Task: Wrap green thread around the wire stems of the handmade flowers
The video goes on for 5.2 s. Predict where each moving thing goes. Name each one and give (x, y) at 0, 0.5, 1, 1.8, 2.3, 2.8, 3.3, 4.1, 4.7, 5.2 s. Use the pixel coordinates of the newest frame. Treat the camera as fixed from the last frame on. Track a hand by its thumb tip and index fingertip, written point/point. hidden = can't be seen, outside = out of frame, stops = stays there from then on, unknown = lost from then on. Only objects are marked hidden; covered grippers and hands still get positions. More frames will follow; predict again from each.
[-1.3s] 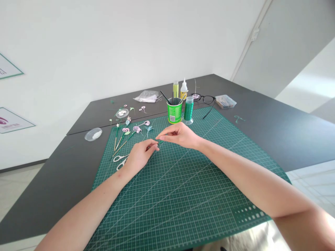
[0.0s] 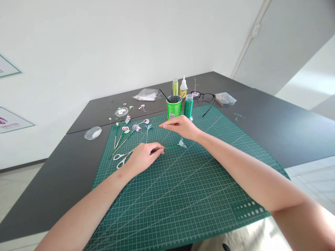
pale blue handmade flower on a green-wrapped stem: (172, 146) (172, 147) (172, 147) (171, 148) (167, 136) (156, 127) (158, 132) (164, 140) stops
spool of green thread: (188, 107) (188, 107) (188, 107) (188, 107) (188, 107) (188, 107) (188, 109) (188, 114) stops
left hand: (162, 149)/(165, 153) (162, 149)/(165, 153) (163, 149)/(165, 150) (162, 150)/(162, 151) (158, 143)/(158, 141) (152, 135)/(150, 134) (153, 138)/(153, 138) (156, 145)/(158, 145) stops
right hand: (163, 127)/(159, 128) (163, 127)/(159, 127) (163, 127)/(161, 128) (162, 128)/(159, 129) (164, 133)/(162, 134) (166, 143)/(164, 144) (168, 148)/(165, 150) (164, 129)/(154, 133) (168, 121)/(156, 135) (169, 120)/(158, 135)

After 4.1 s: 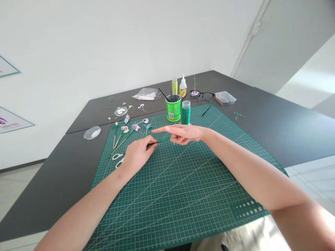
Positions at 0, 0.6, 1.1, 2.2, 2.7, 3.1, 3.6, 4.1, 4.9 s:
pale blue handmade flower on a green-wrapped stem: (163, 139) (163, 140) (165, 141) (166, 141) (169, 143) (165, 138) (165, 138) (166, 139) (155, 128)
left hand: (155, 145)/(157, 145) (153, 143)/(156, 145) (155, 144)/(157, 146) (157, 144)/(159, 143) (160, 146)/(161, 145) (159, 143)/(159, 141) (160, 144)/(159, 141) (161, 145)/(160, 142) (155, 138)/(154, 133)
right hand: (162, 129)/(153, 132) (167, 120)/(155, 134) (168, 119)/(156, 135) (169, 119)/(158, 137) (167, 117)/(166, 130) (168, 116)/(167, 126) (166, 126)/(167, 129) (167, 126)/(168, 128) (154, 136)/(150, 133)

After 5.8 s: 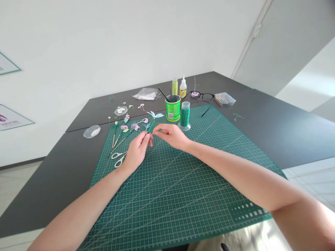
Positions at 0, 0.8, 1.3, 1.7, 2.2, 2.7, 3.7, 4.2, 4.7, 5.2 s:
pale blue handmade flower on a green-wrapped stem: (151, 126) (146, 123) (141, 121) (143, 120) (146, 122) (148, 124) (147, 125) (150, 125) (156, 133) (166, 140)
left hand: (150, 134)/(152, 142) (144, 132)/(148, 141) (141, 129)/(146, 136) (142, 130)/(148, 136) (144, 130)/(150, 138) (147, 132)/(152, 140) (147, 131)/(150, 139) (146, 131)/(150, 136) (150, 137)/(153, 140) (156, 143)/(159, 143)
right hand: (154, 134)/(155, 137) (183, 89)/(176, 94) outside unknown

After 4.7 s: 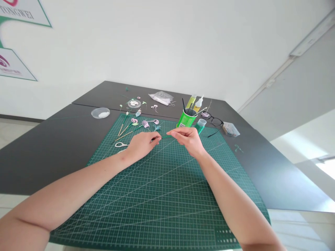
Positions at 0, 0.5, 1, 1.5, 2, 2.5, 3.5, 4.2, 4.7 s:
pale blue handmade flower on a green-wrapped stem: (166, 137) (173, 147) (176, 150) (177, 146) (176, 150) (176, 151) (166, 137) (166, 135) (177, 147)
left hand: (160, 138)/(160, 142) (164, 146)/(165, 147) (166, 150)/(167, 151) (166, 148)/(166, 149) (167, 150)/(167, 150) (167, 151)/(166, 151) (158, 139)/(161, 140) (159, 139)/(161, 138) (168, 150)/(170, 149)
right hand: (171, 133)/(167, 136) (173, 134)/(168, 133) (173, 133)/(169, 134) (172, 136)/(169, 136) (171, 136)/(166, 137) (171, 137)/(166, 137) (181, 127)/(182, 133) (182, 125)/(178, 120) (178, 128)/(174, 126)

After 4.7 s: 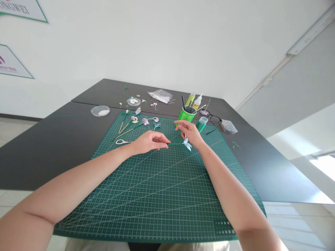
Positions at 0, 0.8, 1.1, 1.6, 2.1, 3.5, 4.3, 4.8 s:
pale blue handmade flower on a green-wrapped stem: (176, 144) (174, 141) (173, 136) (170, 129) (168, 128) stops
left hand: (168, 147)/(169, 145) (167, 144)/(168, 144) (166, 140)/(167, 138) (163, 136)/(165, 133) (163, 132)/(161, 132) (163, 134)/(160, 139) (157, 132)/(155, 138) (163, 134)/(161, 138)
right hand: (177, 126)/(173, 123) (175, 124)/(176, 132) (176, 125)/(172, 127) (165, 127)/(163, 131) (165, 128)/(164, 132) (163, 131)/(163, 134) stops

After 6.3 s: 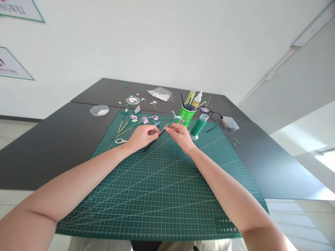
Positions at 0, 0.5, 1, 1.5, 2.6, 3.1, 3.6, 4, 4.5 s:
pale blue handmade flower on a green-wrapped stem: (167, 127) (166, 128) (166, 128) (166, 128) (163, 125) (170, 143) (171, 145) (174, 147) (173, 147)
left hand: (159, 134)/(158, 137) (157, 137)/(155, 138) (160, 125)/(162, 133) (162, 130)/(162, 136) (159, 128)/(160, 131) (163, 143)/(164, 147) (164, 144)/(163, 149) (166, 147)/(167, 150) (166, 145)/(165, 152)
right hand: (165, 128)/(164, 130) (164, 129)/(163, 131) (163, 129)/(163, 131) (162, 130)/(162, 132) (166, 128)/(166, 132) (175, 123)/(170, 122) (175, 127)/(166, 125) (174, 125)/(166, 122) (176, 123)/(169, 120)

